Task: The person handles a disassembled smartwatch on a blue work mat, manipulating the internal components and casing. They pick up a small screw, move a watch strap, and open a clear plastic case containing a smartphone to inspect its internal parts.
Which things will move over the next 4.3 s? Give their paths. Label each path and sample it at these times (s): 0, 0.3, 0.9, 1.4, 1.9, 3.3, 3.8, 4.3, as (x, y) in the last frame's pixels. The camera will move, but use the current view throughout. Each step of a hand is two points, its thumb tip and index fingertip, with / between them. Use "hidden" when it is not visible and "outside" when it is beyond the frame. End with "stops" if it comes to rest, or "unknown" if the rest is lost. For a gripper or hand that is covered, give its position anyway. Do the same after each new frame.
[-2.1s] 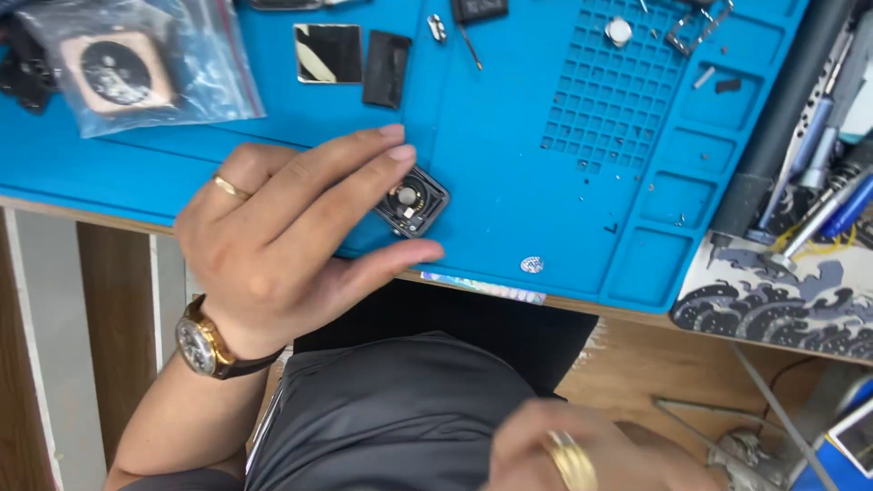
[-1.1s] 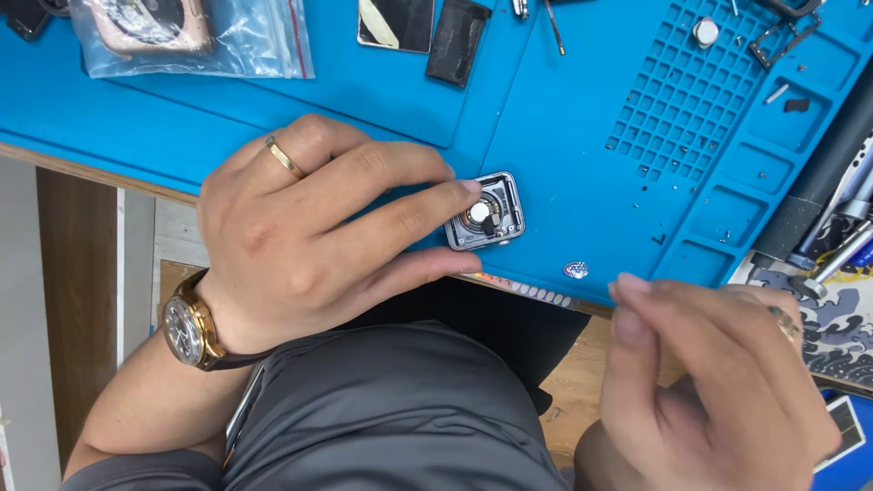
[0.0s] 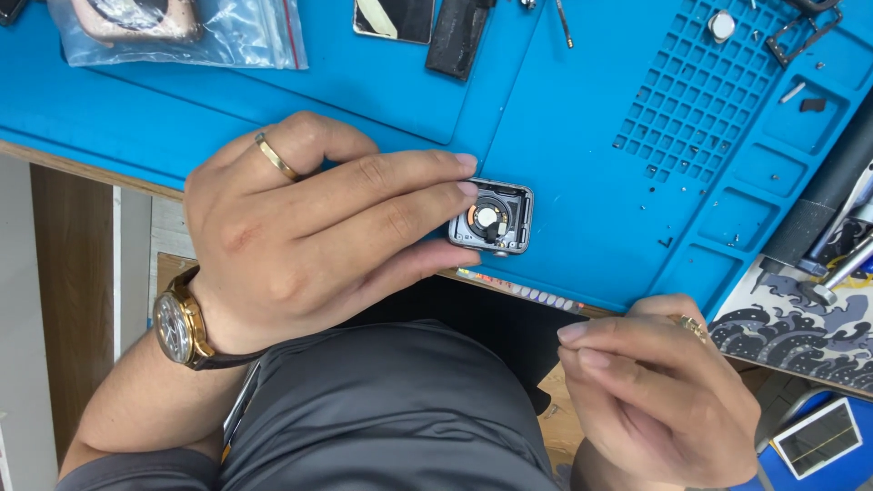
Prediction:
open gray smartwatch casing: (491, 215) (491, 213) (491, 211) (491, 212) (487, 220) (432, 248) (443, 220) (453, 224)
left hand: (486, 246)/(466, 183) (488, 244)/(464, 178) (488, 241)/(464, 179) (490, 241)/(461, 177) (483, 239)/(476, 157) (418, 286)/(433, 193) (418, 277)/(441, 195) (446, 274)/(447, 192)
right hand: (559, 344)/(591, 360) (555, 349)/(577, 360) (559, 332)/(586, 343) stops

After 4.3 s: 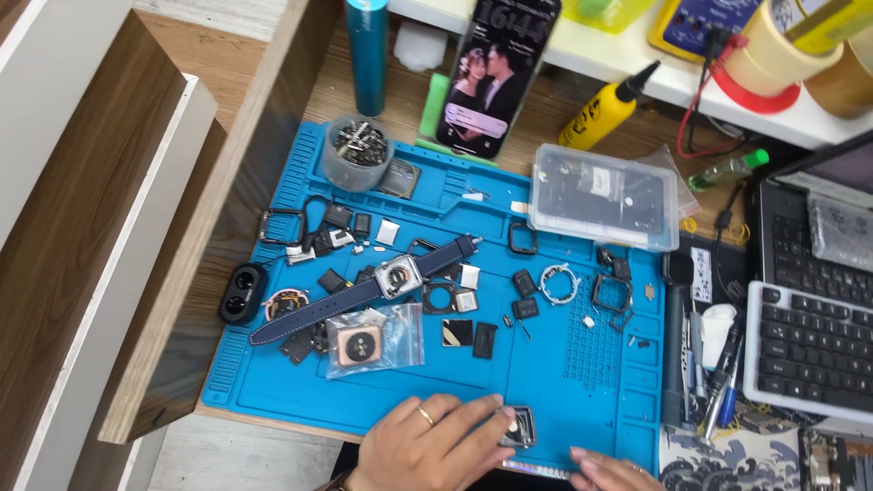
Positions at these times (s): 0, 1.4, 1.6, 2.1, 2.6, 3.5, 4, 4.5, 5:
open gray smartwatch casing: (516, 427) (533, 416) (531, 418) stops
left hand: (517, 452)/(510, 413) (529, 435)/(521, 403) stops

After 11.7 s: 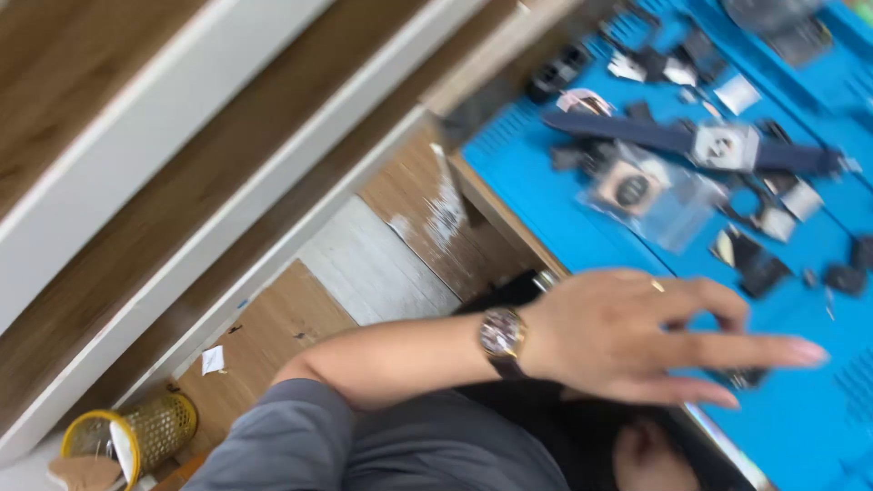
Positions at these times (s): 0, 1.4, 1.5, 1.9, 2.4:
left hand: (713, 389)/(769, 353) (643, 484)/(655, 486) (635, 479)/(648, 476) (614, 478)/(628, 476) (621, 484)/(636, 479)
right hand: (632, 433)/(637, 433) (580, 470)/(579, 477) (568, 478)/(571, 459) outside/(549, 473) outside/(710, 449)

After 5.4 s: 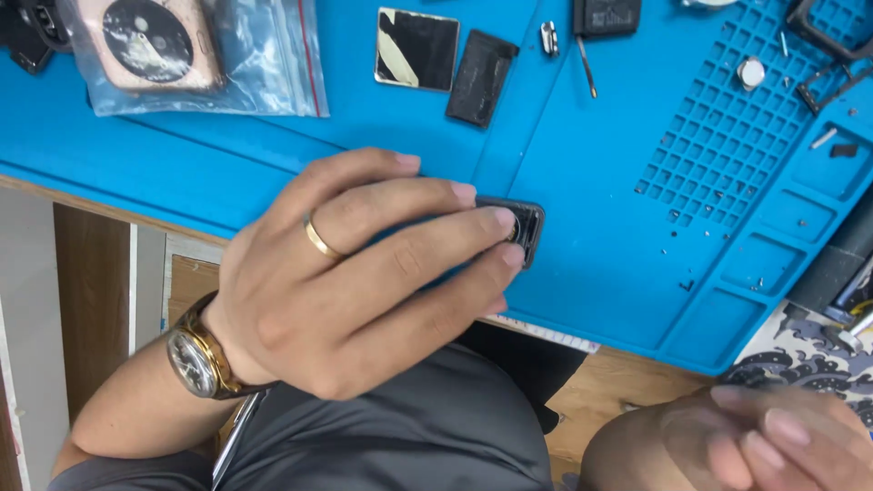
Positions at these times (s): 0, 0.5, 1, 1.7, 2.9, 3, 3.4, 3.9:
open gray smartwatch casing: (509, 232) (494, 241) (506, 218) (521, 231) (501, 221) (500, 218) (475, 215) (497, 190)
left hand: (513, 292)/(514, 245) (478, 219)/(522, 206) (466, 225)/(508, 201) (521, 251)/(514, 202) (512, 262)/(501, 231) (510, 248)/(504, 219) (497, 219)/(493, 194) (505, 197)/(507, 159)

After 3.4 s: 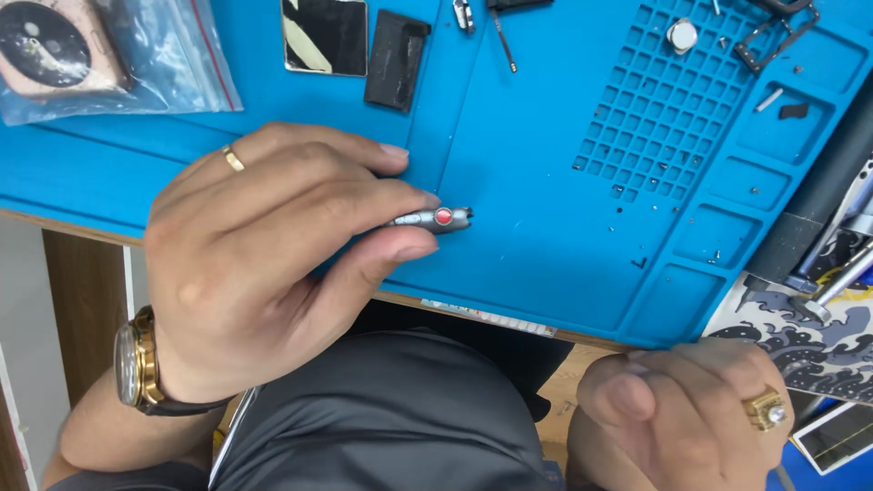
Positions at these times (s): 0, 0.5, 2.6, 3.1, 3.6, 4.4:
open gray smartwatch casing: (432, 220) (450, 195) (388, 248) (388, 248) (388, 248) (475, 235)
left hand: (436, 227)/(436, 201) (441, 205)/(445, 166) unknown

